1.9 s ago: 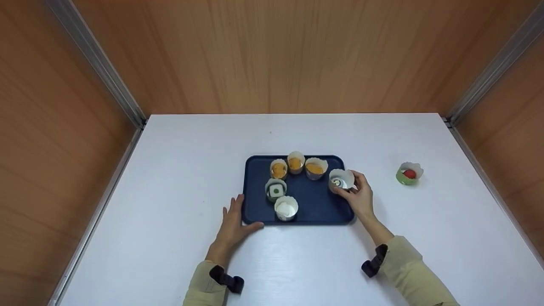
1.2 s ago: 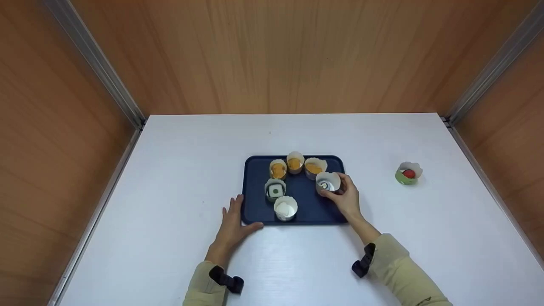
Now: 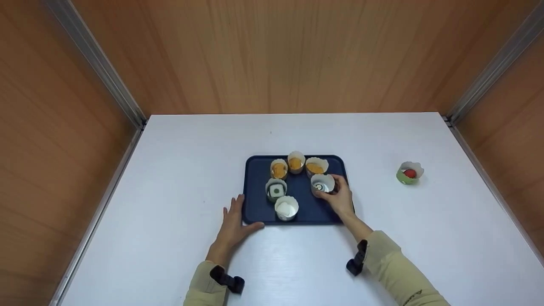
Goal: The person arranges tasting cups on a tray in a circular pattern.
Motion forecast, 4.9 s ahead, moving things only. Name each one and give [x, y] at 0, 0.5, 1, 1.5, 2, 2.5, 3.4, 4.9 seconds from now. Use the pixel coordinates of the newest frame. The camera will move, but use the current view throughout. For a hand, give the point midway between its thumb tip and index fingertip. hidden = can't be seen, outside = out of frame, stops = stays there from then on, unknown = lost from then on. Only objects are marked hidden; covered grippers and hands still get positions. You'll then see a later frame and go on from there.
right hand: [319, 184] [318, 185] [319, 185] [327, 187] [342, 188] [364, 189] [397, 188] [413, 175]

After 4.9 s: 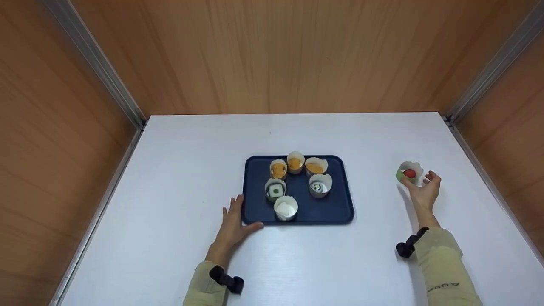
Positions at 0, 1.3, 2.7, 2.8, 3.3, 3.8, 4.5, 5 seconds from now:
green paper cup with red food: [409, 173] [409, 173] [403, 180] [401, 181] [389, 186] [377, 191] [357, 197] [342, 200]
right hand: [412, 175] [410, 171] [403, 179] [400, 180] [389, 185] [376, 191] [356, 196] [341, 199]

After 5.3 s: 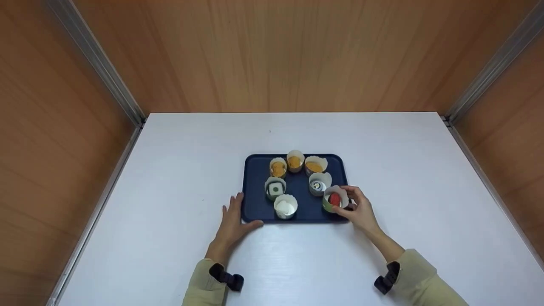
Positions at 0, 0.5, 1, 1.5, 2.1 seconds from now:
green paper cup with red food: [335, 199] [323, 201] [315, 202] [312, 202] hidden
right hand: [333, 199] [321, 201] [312, 202] [309, 202] unknown

